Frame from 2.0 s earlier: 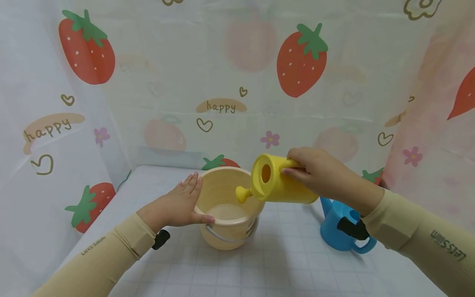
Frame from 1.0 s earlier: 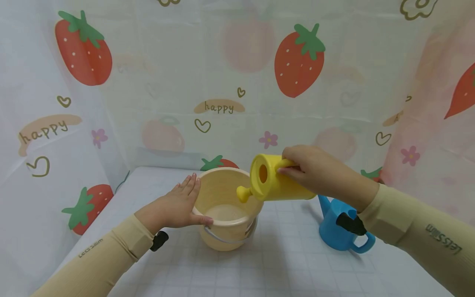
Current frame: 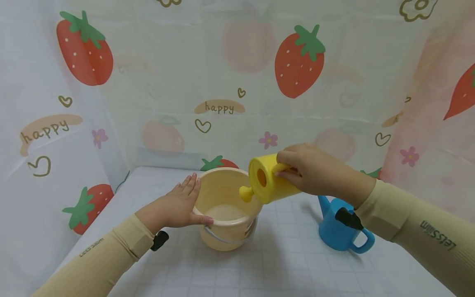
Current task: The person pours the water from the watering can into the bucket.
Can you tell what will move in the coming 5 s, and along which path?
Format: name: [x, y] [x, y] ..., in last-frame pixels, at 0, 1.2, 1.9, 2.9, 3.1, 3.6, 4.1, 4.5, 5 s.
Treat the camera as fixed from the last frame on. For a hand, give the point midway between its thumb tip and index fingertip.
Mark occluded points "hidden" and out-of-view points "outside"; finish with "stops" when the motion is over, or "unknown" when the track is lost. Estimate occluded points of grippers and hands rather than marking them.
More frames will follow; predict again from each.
yellow watering can: [275, 179] [273, 177] [273, 177] [272, 175] [273, 174] [274, 174] [278, 176] [283, 179] [290, 180]
right hand: [272, 175] [273, 179] [273, 180] [273, 179] [274, 179] [276, 180] [278, 177] [283, 172] [294, 168]

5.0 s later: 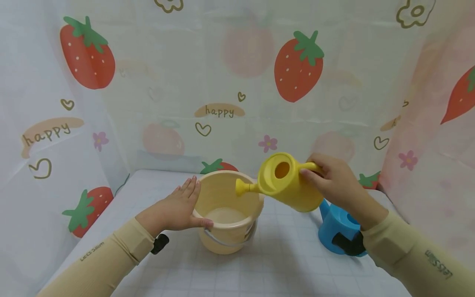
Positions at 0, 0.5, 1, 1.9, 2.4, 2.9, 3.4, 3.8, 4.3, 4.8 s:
yellow watering can: [289, 183] [292, 193] [294, 201] [308, 212] [311, 228] [311, 234] [308, 238] stops
right hand: [294, 172] [302, 179] [308, 186] [324, 203] [327, 220] [326, 228] [321, 233] [318, 234] [316, 234] [326, 228]

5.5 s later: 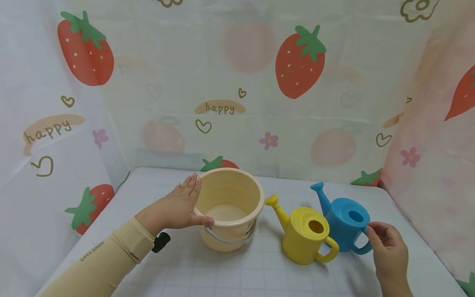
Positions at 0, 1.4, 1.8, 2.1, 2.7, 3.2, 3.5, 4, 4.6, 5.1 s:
blue watering can: [346, 224] [346, 224] [345, 224] [344, 226] [345, 222] [348, 212] [351, 202] [349, 189] [335, 179] [317, 174]
right hand: [358, 218] [354, 230] [352, 229] [353, 228] [356, 224] [360, 214] [366, 203] [366, 192] [355, 177] [340, 170]

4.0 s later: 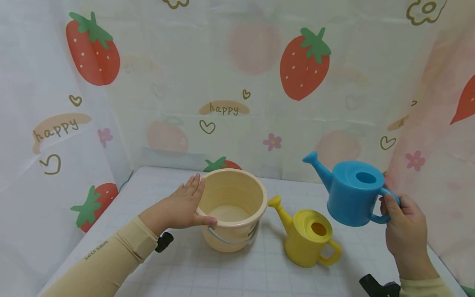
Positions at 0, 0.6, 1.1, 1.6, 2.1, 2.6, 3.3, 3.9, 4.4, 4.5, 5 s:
blue watering can: [354, 193] [342, 183] [326, 178] [310, 181] [301, 188] stops
right hand: [370, 195] [359, 180] [343, 172] [325, 171] [311, 176] [307, 177] stops

